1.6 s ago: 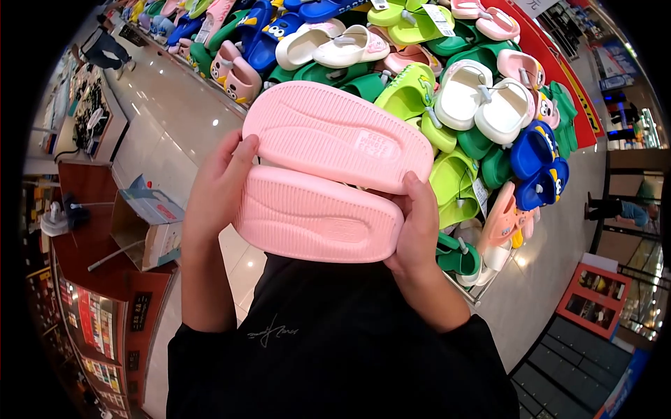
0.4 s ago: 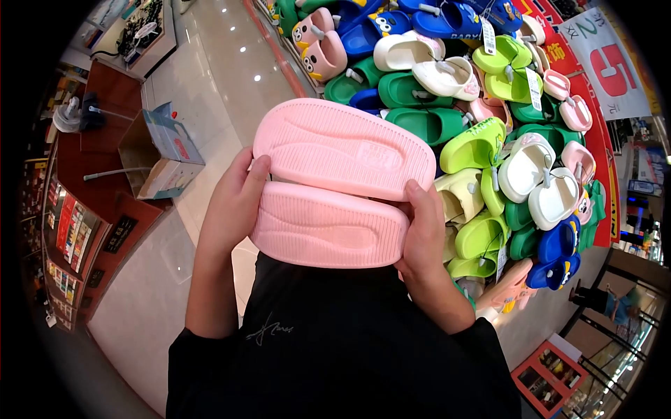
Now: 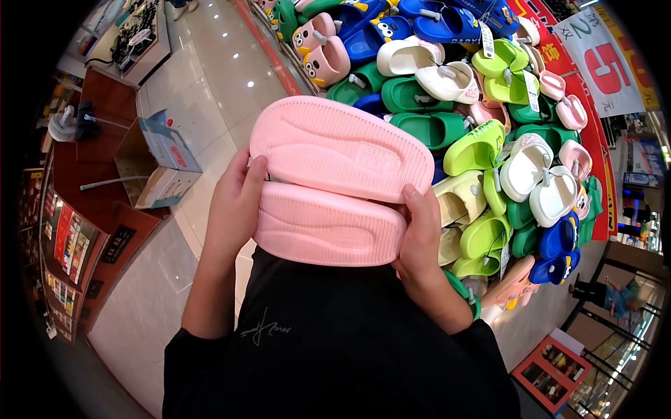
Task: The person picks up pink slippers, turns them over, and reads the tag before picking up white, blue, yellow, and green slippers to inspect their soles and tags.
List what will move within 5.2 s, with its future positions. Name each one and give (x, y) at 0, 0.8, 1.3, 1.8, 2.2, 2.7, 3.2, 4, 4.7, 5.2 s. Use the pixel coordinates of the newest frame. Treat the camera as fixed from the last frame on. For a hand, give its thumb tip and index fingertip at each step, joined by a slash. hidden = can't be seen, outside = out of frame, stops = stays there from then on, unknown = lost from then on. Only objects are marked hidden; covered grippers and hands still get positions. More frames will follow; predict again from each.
pair of pink cartoon-face slippers: (335, 183) (381, 214) (556, 144) (496, 97) (491, 102) stops
pair of white slippers with pink bunny print: (428, 68) (428, 68) (428, 68) (428, 68) (433, 68) (398, 11) (290, 23) (250, 53) (226, 49) (231, 53)
left hand: (262, 157)/(267, 146) (342, 172)/(347, 157) (359, 144)/(368, 133) (243, 85)/(253, 81) (220, 59)/(230, 59) (273, 39)/(298, 51) (216, 11)/(280, 7) (184, 52)/(216, 31) (156, 49)/(191, 25) (164, 60)/(203, 30)
right hand: (409, 185)/(395, 161) (428, 240)/(434, 216) (556, 169)/(574, 166) (416, 79)/(450, 62) (429, 66)/(443, 52) (394, 2)/outside (303, 26)/(292, 16) unknown

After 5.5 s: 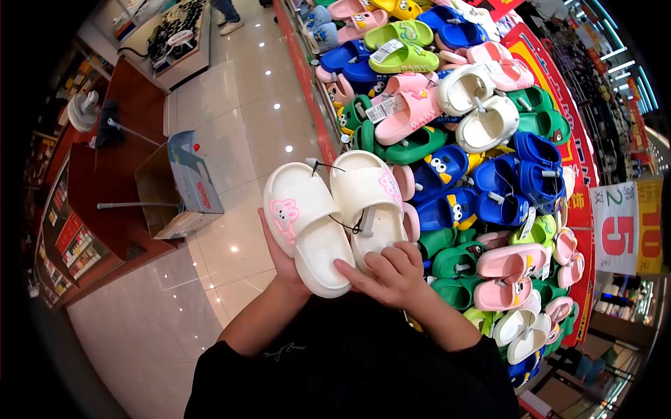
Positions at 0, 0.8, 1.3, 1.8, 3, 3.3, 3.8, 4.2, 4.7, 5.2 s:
pair of white slippers with pink bunny print: (335, 220) (384, 217) (322, 241) (303, 282) (302, 251) (320, 246) (328, 232) (363, 240) (366, 259) (348, 272)
left hand: (257, 213)/(309, 189) (324, 185)/(342, 175) (307, 182)/(316, 181) (282, 240)/(288, 234) (279, 210)/(283, 217) (301, 202)/(304, 209) (319, 194)/(321, 201) (370, 190)/(373, 182) (377, 210)/(373, 201) (352, 219)/(347, 209)
right hand: (356, 275)/(348, 262) (434, 265)/(420, 238) (345, 297)/(347, 263) (343, 332)/(333, 316) (341, 317)/(334, 304) (349, 319)/(344, 306) (345, 306)/(342, 292) (378, 308)/(383, 266) (385, 320)/(387, 271) (376, 326)/(370, 294)

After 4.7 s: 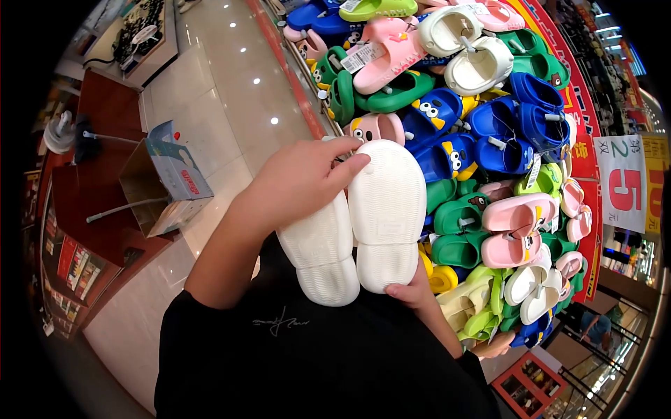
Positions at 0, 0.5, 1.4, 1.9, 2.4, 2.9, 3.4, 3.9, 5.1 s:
pair of pink cartoon-face slippers: (516, 230) (516, 230) (516, 230) (516, 230) (516, 230) (516, 230) (523, 237) (533, 249) (527, 246)
pair of white slippers with pink bunny print: (354, 222) (337, 236) (297, 246) (251, 220) (308, 199) (473, 268) (456, 277) (494, 210) (484, 215)
left hand: (359, 161)/(355, 153) (329, 175)/(323, 166) (268, 195)/(268, 186) (204, 169)/(240, 151) (339, 132)/(339, 131) (495, 208)/(498, 188) (532, 239)/(532, 228) (537, 276)/(547, 248) (413, 191)/(438, 189)
right hand: (386, 291)/(382, 233) (376, 299)/(365, 262) (349, 298)/(335, 274) (264, 307)/(275, 285) (328, 257)/(346, 220) (489, 267)/(487, 254) (464, 286)/(475, 272) (503, 222)/(506, 223) (488, 234)/(508, 229)

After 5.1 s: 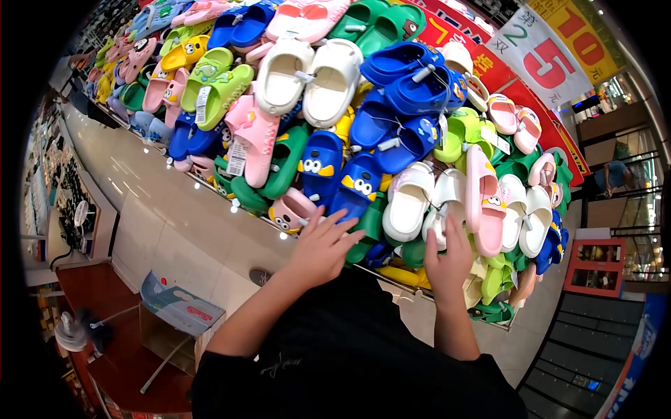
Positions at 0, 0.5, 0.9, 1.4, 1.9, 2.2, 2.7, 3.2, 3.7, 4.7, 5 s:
pair of blue cartoon-face slippers: (338, 178) (333, 171) (351, 167) (204, 122) (112, 165) (109, 171) (113, 153) (110, 151) (103, 148) (117, 153) (116, 139)
left hand: (340, 247)/(357, 232) (179, 276)/(182, 267) (155, 274)/(157, 266) (124, 209)/(134, 201) (87, 161)/(104, 141) (89, 167)/(100, 147) (95, 141)/(109, 125) (104, 131)/(118, 124) (96, 134)/(107, 125) (115, 138)/(127, 128) (110, 125)/(126, 117)
right hand: (428, 232)/(445, 215) (323, 180)/(330, 145) (330, 176)/(359, 154) (173, 132)/(176, 92) (96, 164)/(91, 135) (96, 162)/(88, 140) (97, 143)/(98, 120) (89, 139)/(92, 116) (84, 140)/(83, 119) (95, 147)/(93, 129) (99, 157)/(98, 136)

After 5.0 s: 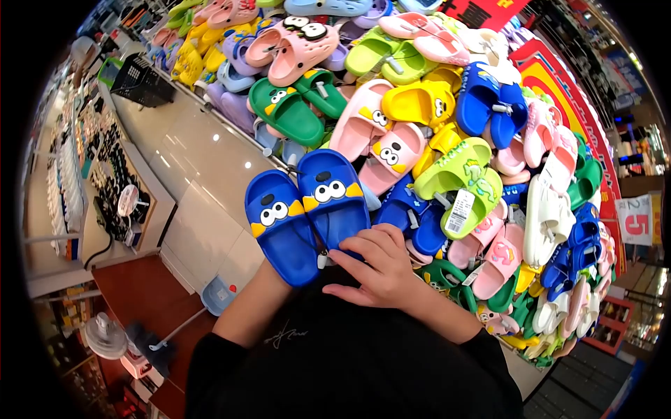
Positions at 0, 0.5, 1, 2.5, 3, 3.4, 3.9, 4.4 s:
pair of blue cartoon-face slippers: (308, 214) (355, 229) (351, 234) (333, 97) (378, 121) (398, 160) (469, 227) (521, 269)
left hand: (303, 194)/(338, 186) (339, 203)/(375, 200) (331, 222)/(368, 218) (298, 73)/(334, 83) (346, 92)/(362, 81) (386, 113)/(398, 120) (454, 185)/(465, 177) (508, 241)/(510, 225)
right hand: (333, 285)/(339, 256) (376, 283)/(386, 269) (361, 274)/(365, 259) (326, 128)/(352, 103) (414, 166)/(420, 152) (424, 206)/(429, 193) (487, 250)/(493, 240) (539, 279)/(537, 267)

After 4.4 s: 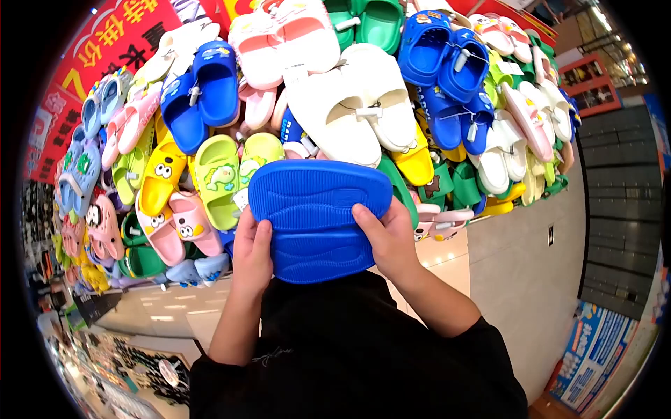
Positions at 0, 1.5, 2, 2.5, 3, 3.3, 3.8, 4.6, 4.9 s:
pair of blue cartoon-face slippers: (320, 221) (199, 246) (198, 247) (223, 244) (253, 246) (262, 244) (261, 256) (415, 243) (480, 205)
left hand: (266, 220)/(267, 193) (169, 237)/(181, 222) (165, 242)/(175, 221) (184, 249)/(188, 223) (207, 264)/(204, 235) (216, 256)/(214, 228) (220, 276)/(216, 249) (374, 247)/(366, 220) (419, 229)/(419, 217)
right hand: (354, 208)/(349, 189) (214, 267)/(216, 225) (218, 289)/(217, 223) (251, 286)/(253, 215) (298, 279)/(292, 198) (297, 283)/(303, 203) (303, 281)/(292, 215) (444, 247)/(443, 219) (496, 222)/(506, 202)

